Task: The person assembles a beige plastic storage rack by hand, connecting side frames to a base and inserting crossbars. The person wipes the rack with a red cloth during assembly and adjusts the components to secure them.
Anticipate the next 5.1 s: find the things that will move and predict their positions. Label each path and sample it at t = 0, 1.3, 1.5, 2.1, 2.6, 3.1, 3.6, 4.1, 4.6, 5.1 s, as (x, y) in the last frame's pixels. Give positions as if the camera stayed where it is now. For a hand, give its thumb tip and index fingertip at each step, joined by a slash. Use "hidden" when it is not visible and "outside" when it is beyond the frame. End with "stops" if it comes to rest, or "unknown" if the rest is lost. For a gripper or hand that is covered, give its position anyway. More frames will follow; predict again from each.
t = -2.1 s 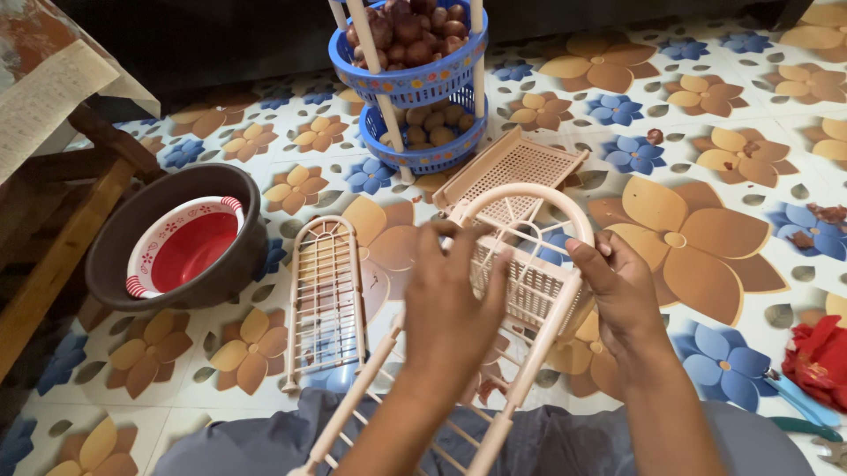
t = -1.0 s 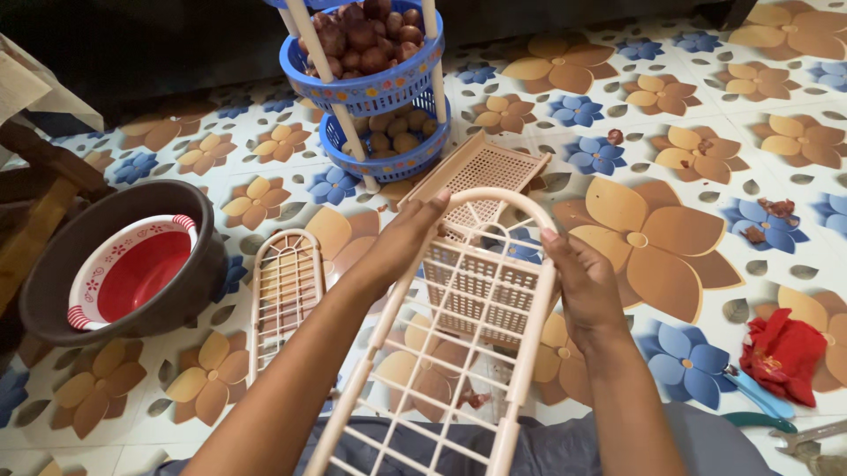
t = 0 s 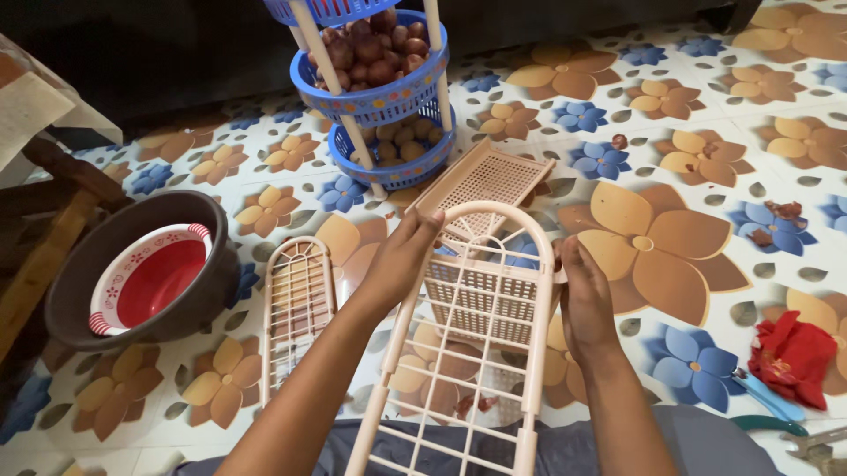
beige arched rack side frame: (459, 377) (529, 417) (532, 418) (530, 419) (533, 420) (493, 384) (462, 345) (406, 300) (418, 258) (513, 197)
beige perforated rack tray: (483, 300) (496, 353) (496, 342) (495, 334) (497, 332) (515, 277) (518, 264) (514, 304) (516, 303) (590, 284)
left hand: (436, 215)/(445, 228) (463, 339)/(436, 308) (468, 333)/(439, 303) (462, 327)/(447, 271) (464, 331)/(445, 284) (415, 342)/(446, 352) (353, 302)/(413, 314) (310, 309)/(288, 267) (420, 322)/(400, 264) (418, 274)/(396, 237)
right hand: (571, 243)/(544, 259) (469, 317)/(490, 242) (477, 295)/(493, 239) (489, 270)/(503, 237) (490, 273)/(504, 240) (545, 220)/(559, 197) (599, 233)/(589, 234) (567, 239)/(549, 243) (587, 234)/(564, 231) (685, 224)/(665, 218)

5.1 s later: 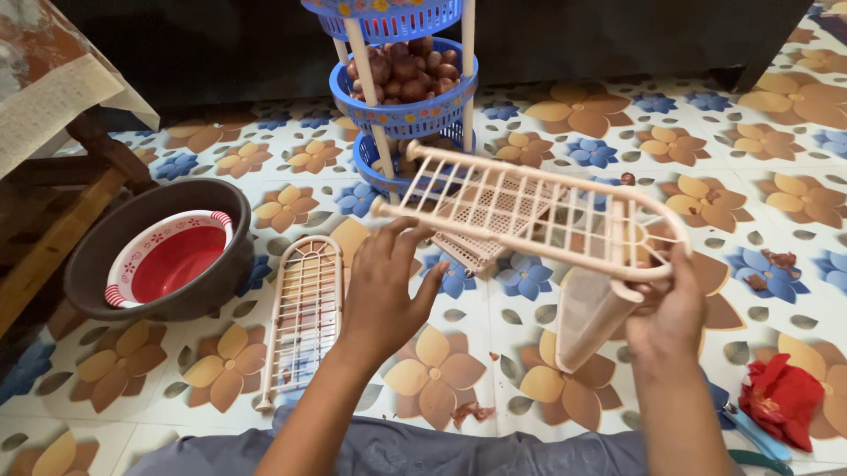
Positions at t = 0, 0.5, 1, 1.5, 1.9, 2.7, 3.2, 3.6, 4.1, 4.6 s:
beige arched rack side frame: (527, 212) (599, 158) (576, 151) (573, 153) (551, 178) (524, 213) (538, 201) (554, 195) (530, 206) (510, 219)
beige perforated rack tray: (592, 299) (597, 276) (597, 258) (593, 264) (596, 284) (603, 303) (606, 301) (608, 301) (598, 305) (589, 308)
beige perforated rack tray: (492, 212) (492, 212) (496, 204) (508, 201) (449, 278) (484, 344) (515, 319) (496, 303) (481, 301) (487, 291)
left hand: (442, 267)/(426, 231) (461, 273)/(456, 258) (501, 264)/(489, 252) (467, 220)/(456, 207) (456, 237)/(440, 220) (466, 308)/(476, 268) (504, 329)/(511, 286) (528, 344)/(486, 254) (505, 329)/(472, 257) (508, 323)/(477, 262)
right hand: (683, 250)/(665, 244) (709, 245)/(691, 239) (687, 233)/(688, 224) (682, 237)/(678, 223) (677, 244)/(674, 231) (679, 244)/(690, 220) (698, 245)/(714, 222) (719, 250)/(734, 230) (699, 251)/(712, 229) (671, 248)/(681, 222)

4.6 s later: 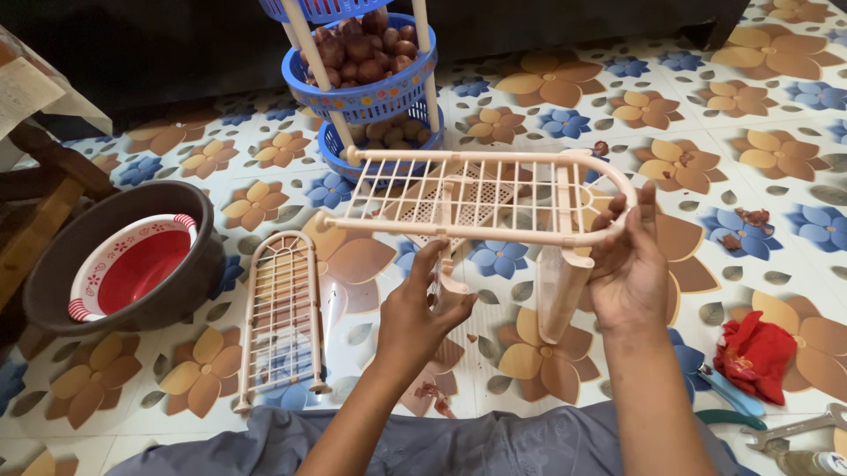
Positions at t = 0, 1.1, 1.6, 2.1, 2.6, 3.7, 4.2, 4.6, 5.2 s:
beige arched rack side frame: (476, 196) (392, 195) (389, 197) (434, 184) (461, 151) (466, 194) (462, 191) (472, 187) (469, 198)
beige perforated rack tray: (561, 280) (463, 274) (450, 278) (508, 276) (532, 251) (548, 282) (536, 282) (548, 274) (549, 281)
beige perforated rack tray: (447, 271) (401, 258) (389, 261) (428, 261) (452, 243) (442, 252) (442, 252) (441, 245) (443, 258)
left hand: (477, 302)/(441, 242) (396, 275)/(352, 241) (383, 276)/(337, 248) (434, 276)/(401, 251) (457, 270)/(425, 240) (449, 262)/(422, 239) (453, 262)/(412, 233) (444, 266)/(413, 209) (449, 284)/(421, 212)
right hand: (639, 213)/(648, 186) (479, 250)/(508, 225) (458, 260)/(490, 235) (552, 233)/(569, 217) (612, 226)/(628, 211) (621, 229)/(631, 214) (603, 229)/(621, 215) (616, 217)/(632, 204) (613, 219)/(625, 206)

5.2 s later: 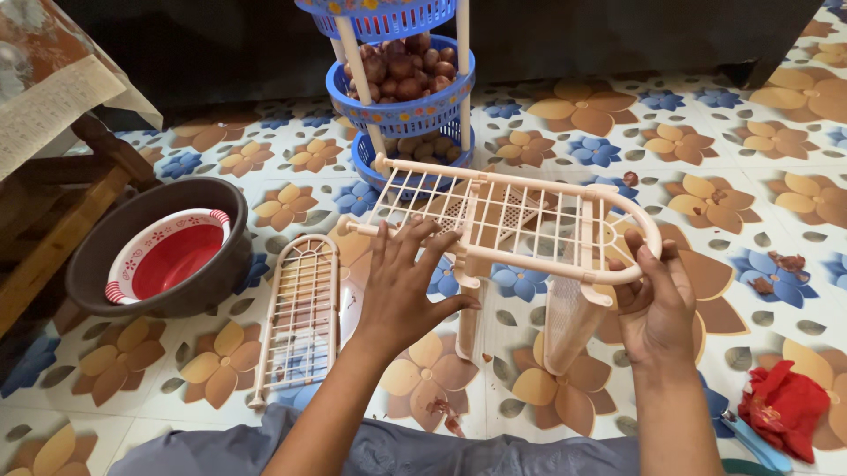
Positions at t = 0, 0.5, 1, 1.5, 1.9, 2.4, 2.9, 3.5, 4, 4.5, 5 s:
beige arched rack side frame: (500, 221) (499, 223) (497, 235) (498, 232) (481, 227) (499, 225) (495, 232) (499, 226) (504, 221) (497, 211) (491, 218)
beige perforated rack tray: (471, 278) (469, 282) (466, 282) (463, 280) (461, 278) (461, 278) (466, 280) (472, 278) (463, 265) (470, 257) (466, 264)
left hand: (475, 304)/(454, 232) (478, 314)/(447, 238) (473, 309)/(441, 247) (470, 306)/(436, 241) (469, 302)/(430, 238) (471, 307)/(434, 241) (471, 301)/(408, 265) (493, 300)/(460, 269) (463, 286)/(440, 250) (477, 286)/(453, 262) (476, 281)/(447, 251)
right hand: (644, 253)/(656, 241) (650, 254)/(661, 236) (656, 258)/(668, 241) (664, 256)/(674, 240) (636, 251)/(644, 236) (654, 255)/(663, 242) (651, 256)/(662, 241) (652, 254)/(662, 241) (658, 254)/(670, 238) (651, 254)/(662, 241) (640, 254)/(653, 240)

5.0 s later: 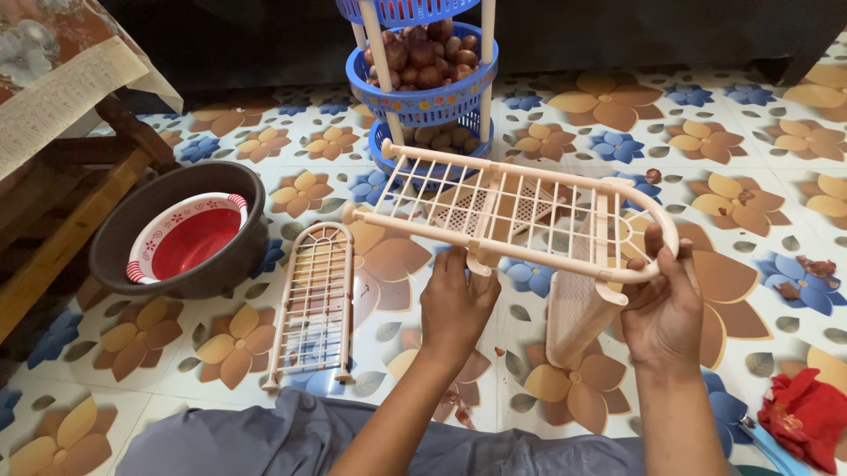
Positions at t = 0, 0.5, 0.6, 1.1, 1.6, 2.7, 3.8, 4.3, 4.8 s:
beige arched rack side frame: (511, 210) (516, 210) (515, 208) (514, 209) (497, 223) (504, 209) (513, 206) stops

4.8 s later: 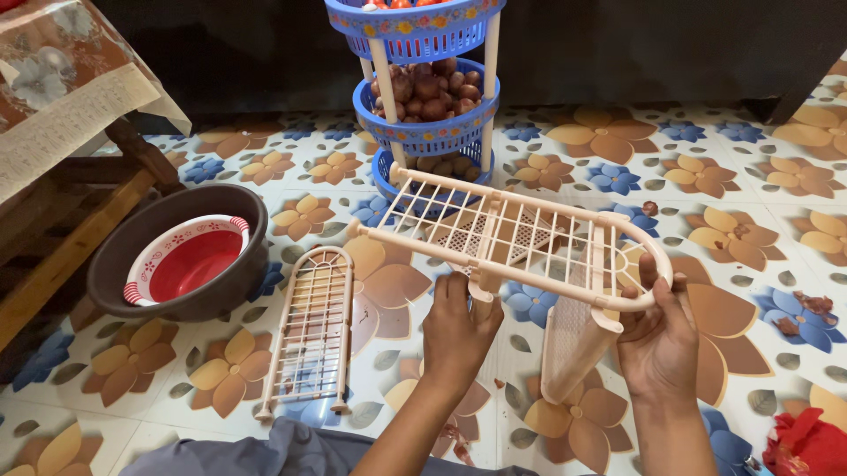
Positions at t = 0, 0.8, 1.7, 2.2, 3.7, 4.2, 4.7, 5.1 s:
beige perforated rack tray: (577, 336) (576, 337) (580, 336) (577, 332) (576, 310) (569, 312) (566, 302) (570, 302)
beige perforated rack tray: (487, 280) (485, 285) (483, 296) (483, 294) (485, 290) (480, 297) (474, 295) (484, 294)
left hand: (496, 300)/(468, 277) (502, 303)/(465, 280) (510, 307)/(473, 255) (511, 303)/(474, 252) (497, 320)/(477, 271) (492, 318)/(466, 274) (493, 318)/(458, 277) (500, 322)/(467, 278)
right hand: (663, 284)/(673, 273) (660, 281)/(665, 270) (668, 281)/(673, 269) (653, 277)/(678, 263) (504, 275)/(484, 288) (498, 275)/(481, 284) (493, 280)/(483, 279) (507, 283)/(491, 291)

